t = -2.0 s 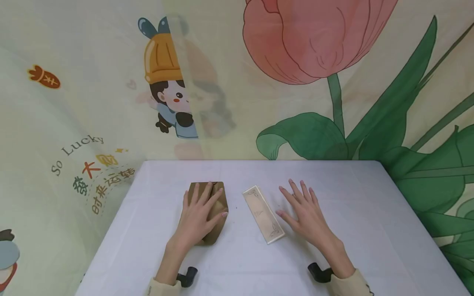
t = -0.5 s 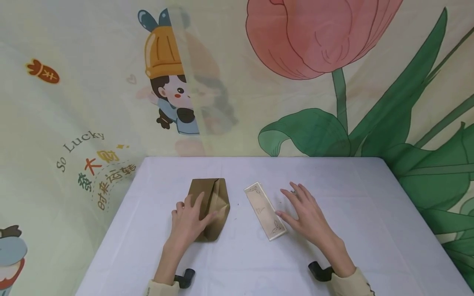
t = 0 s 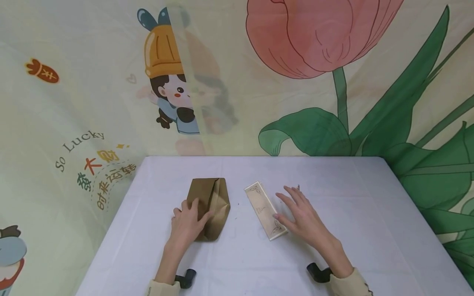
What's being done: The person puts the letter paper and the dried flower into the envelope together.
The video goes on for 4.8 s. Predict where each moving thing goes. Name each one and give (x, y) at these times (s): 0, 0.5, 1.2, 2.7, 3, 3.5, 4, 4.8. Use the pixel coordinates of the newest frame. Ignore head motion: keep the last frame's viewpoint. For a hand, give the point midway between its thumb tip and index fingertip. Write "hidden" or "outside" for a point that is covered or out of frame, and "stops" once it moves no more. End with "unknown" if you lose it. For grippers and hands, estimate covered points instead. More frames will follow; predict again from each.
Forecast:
right hand: (275, 206) (268, 209) (256, 213) (231, 216) (226, 217) (222, 217) (214, 217) (215, 219)

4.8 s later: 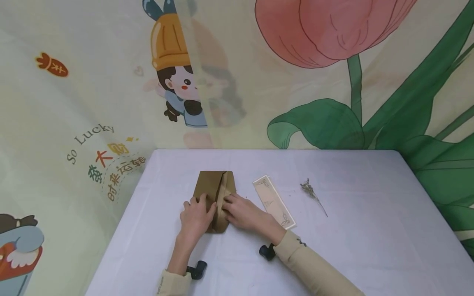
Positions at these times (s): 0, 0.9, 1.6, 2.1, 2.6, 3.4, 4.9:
left hand: (208, 201) (212, 202) (215, 207) (215, 210) (215, 219) stops

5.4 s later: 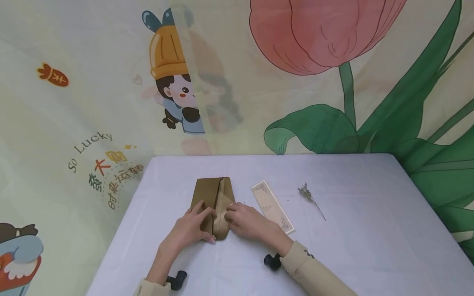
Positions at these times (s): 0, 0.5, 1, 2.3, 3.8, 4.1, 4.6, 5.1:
right hand: (226, 223) (232, 219) (241, 215) (261, 203) (265, 199) (266, 199) (267, 202) (269, 205)

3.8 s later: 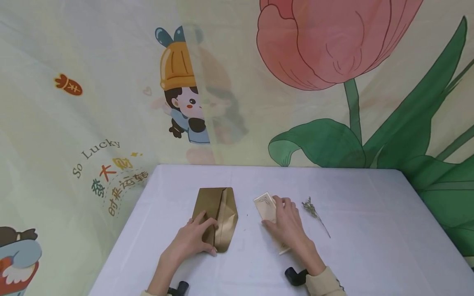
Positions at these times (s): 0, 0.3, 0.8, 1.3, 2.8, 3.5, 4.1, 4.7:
folded cream letter paper: (275, 223) (275, 223) (274, 223) (274, 222) (277, 222) (273, 222) (268, 221) (267, 216)
right hand: (267, 209) (269, 210) (270, 213) (271, 216) (277, 211) (275, 211) (272, 210) (272, 206)

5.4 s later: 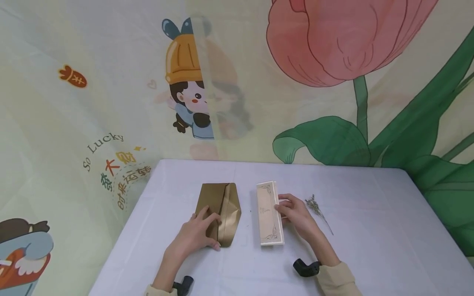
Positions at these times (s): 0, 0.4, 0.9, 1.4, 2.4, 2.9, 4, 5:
folded cream letter paper: (270, 213) (267, 210) (265, 210) (264, 208) (261, 211) (256, 213) (249, 213) (243, 214)
right hand: (275, 201) (272, 199) (270, 200) (269, 197) (265, 200) (261, 202) (254, 204) (248, 205)

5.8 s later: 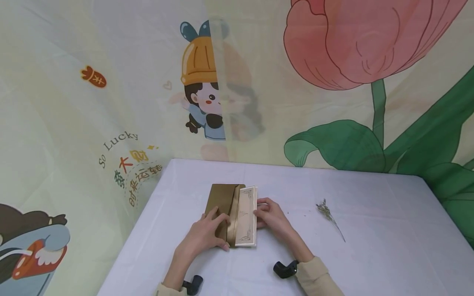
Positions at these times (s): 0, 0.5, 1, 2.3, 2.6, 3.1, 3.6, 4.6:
folded cream letter paper: (247, 216) (243, 217) (240, 216) (237, 214) (235, 215) (235, 215) (233, 216) (231, 216)
right hand: (253, 208) (249, 209) (246, 210) (243, 209) (241, 209) (240, 210) (237, 211) (233, 212)

